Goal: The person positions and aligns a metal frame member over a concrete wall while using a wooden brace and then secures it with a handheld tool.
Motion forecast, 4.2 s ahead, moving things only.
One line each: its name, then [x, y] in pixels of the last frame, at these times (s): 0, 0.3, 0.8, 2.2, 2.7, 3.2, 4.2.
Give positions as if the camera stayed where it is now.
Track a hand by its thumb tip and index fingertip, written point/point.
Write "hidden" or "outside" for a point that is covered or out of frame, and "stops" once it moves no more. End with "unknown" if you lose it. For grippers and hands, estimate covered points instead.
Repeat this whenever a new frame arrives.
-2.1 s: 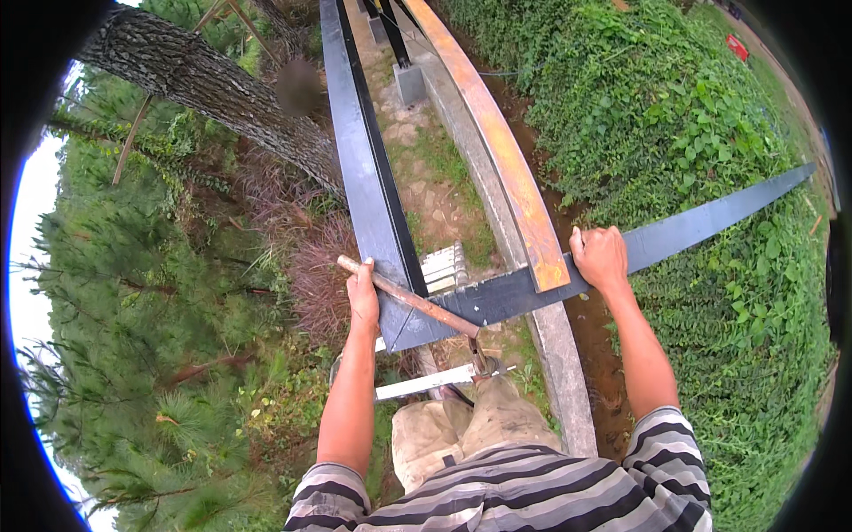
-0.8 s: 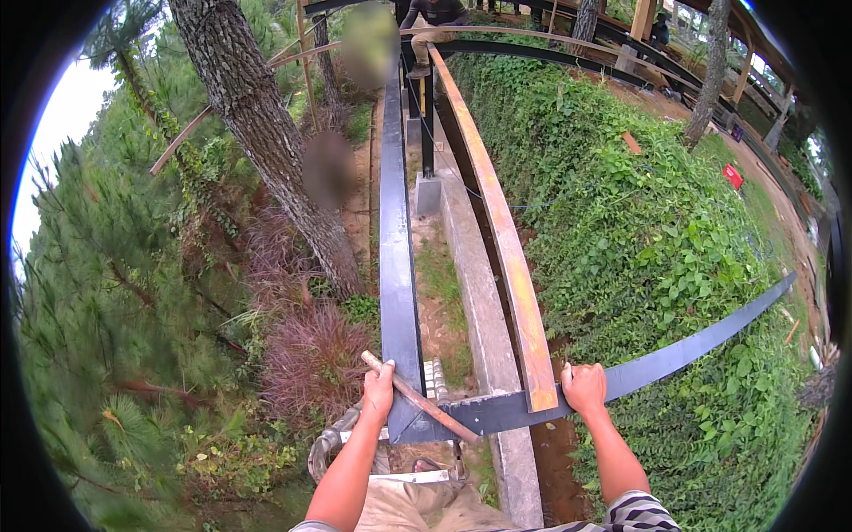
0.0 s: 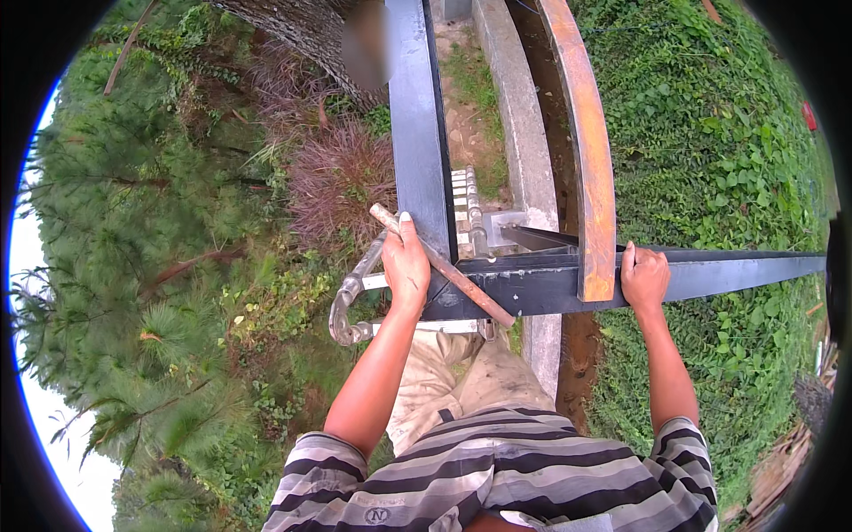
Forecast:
left hand: [404, 213]/[410, 223] [341, 244]/[346, 247] [304, 283]/[304, 277] [557, 265]/[549, 285] [554, 270]/[547, 289] [548, 267]/[543, 284] [554, 253]/[549, 276]
right hand: [631, 242]/[634, 259] [629, 248]/[630, 267] [628, 248]/[629, 266] [647, 265]/[657, 276] [643, 273]/[653, 277] [641, 273]/[650, 279] [632, 258]/[641, 274]

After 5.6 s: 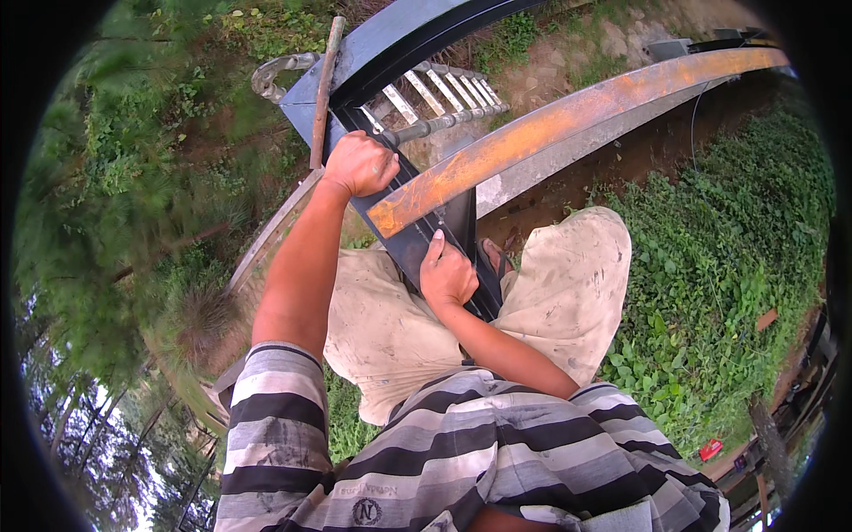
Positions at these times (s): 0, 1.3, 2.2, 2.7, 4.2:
left hand: [393, 156]/[374, 167] [394, 156]/[376, 165] [406, 154]/[386, 160] [359, 193]/[347, 173] [470, 314]/[478, 316]
right hand: [438, 232]/[437, 246] [423, 250]/[443, 257] [436, 266]/[462, 259] [434, 247]/[459, 247] [476, 302]/[488, 298]

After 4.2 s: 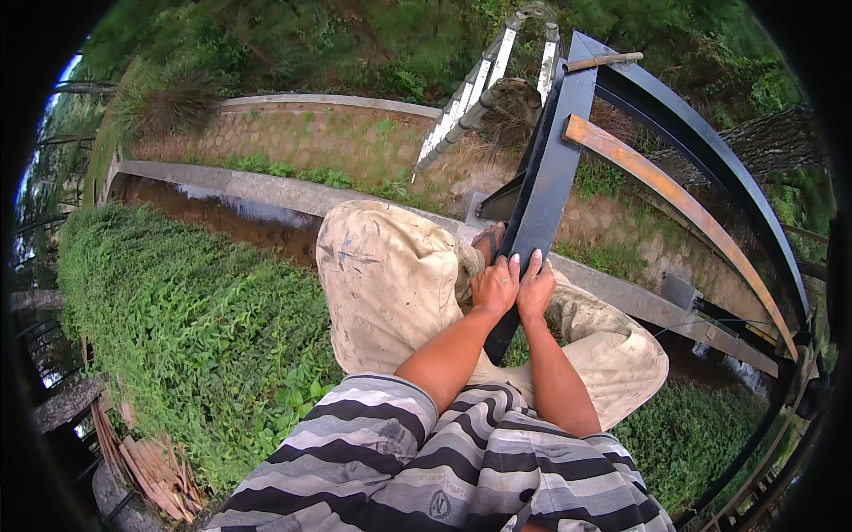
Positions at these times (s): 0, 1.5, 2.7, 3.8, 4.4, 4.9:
left hand: [514, 258]/[504, 271] [512, 257]/[497, 264] [487, 321]/[474, 326] [494, 319]/[483, 324] [490, 325]/[478, 323] [493, 318]/[484, 324]
right hand: [537, 250]/[530, 263] [533, 253]/[527, 266] [540, 245]/[530, 256] [543, 246]/[538, 257] [525, 279]/[524, 288] [531, 274]/[530, 279]

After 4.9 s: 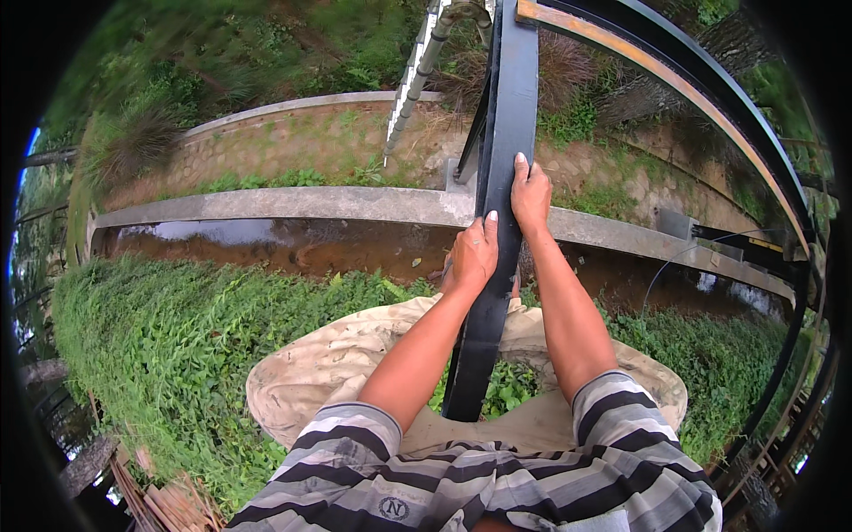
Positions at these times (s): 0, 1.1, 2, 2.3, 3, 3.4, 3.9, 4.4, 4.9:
left hand: [492, 212]/[485, 231] [474, 311]/[464, 317] [471, 326]/[467, 326] [473, 316]/[471, 322] [463, 360]/[458, 362] [461, 359]/[456, 354] [456, 354]/[454, 351] [454, 366]/[454, 370] [462, 358]/[461, 358]
right hand: [522, 155]/[522, 169] [503, 277]/[501, 290] [505, 288]/[501, 301] [505, 283]/[501, 295] [503, 271]/[502, 280] [498, 269]/[495, 278] [483, 319]/[482, 324] [484, 344]/[480, 351] [491, 342]/[488, 343]

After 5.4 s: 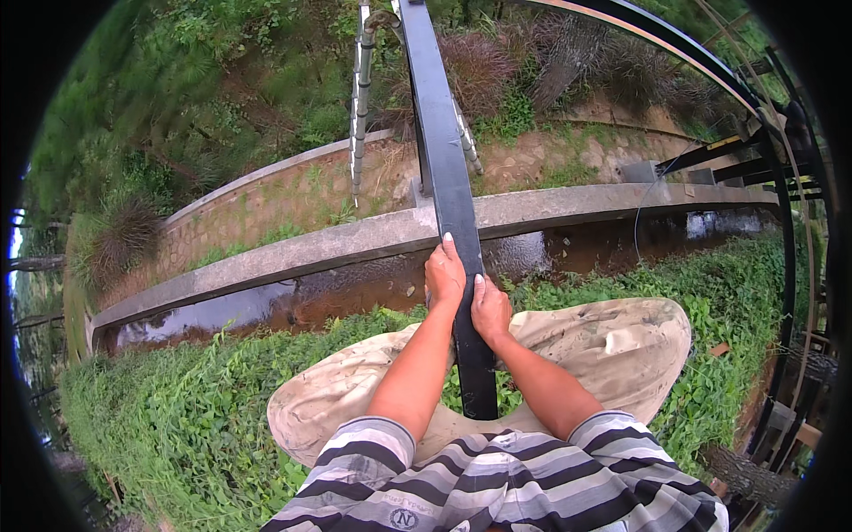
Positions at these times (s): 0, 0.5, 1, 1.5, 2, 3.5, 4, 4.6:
left hand: [447, 234]/[451, 250] [452, 225]/[454, 243] [460, 222]/[464, 236] [475, 256]/[470, 264] [462, 278]/[463, 294] [470, 387]/[469, 394] [467, 384]/[470, 389] [465, 385]/[463, 387]
right hand: [479, 277]/[479, 285] [485, 267]/[486, 282] [481, 264]/[484, 279] [478, 258]/[484, 271] [484, 273]/[485, 284] [493, 372]/[495, 363] [493, 369]/[491, 373] [486, 368]/[485, 374]

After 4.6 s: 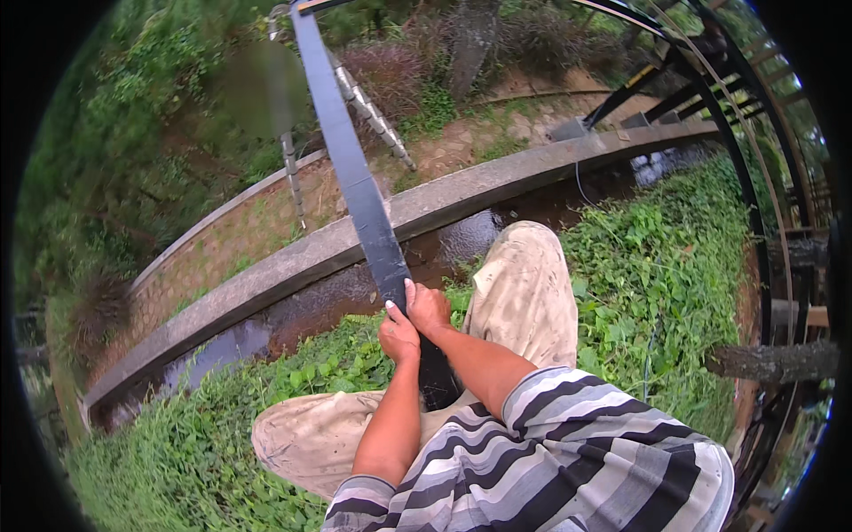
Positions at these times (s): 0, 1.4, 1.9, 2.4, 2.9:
left hand: [388, 302]/[395, 315] [376, 210]/[344, 177] [368, 206]/[340, 176] [361, 205]/[331, 176] [357, 210]/[327, 182]
right hand: [405, 281]/[413, 296] [402, 288]/[409, 306] [398, 291]/[406, 303] [410, 347]/[414, 359] [410, 357]/[417, 369]

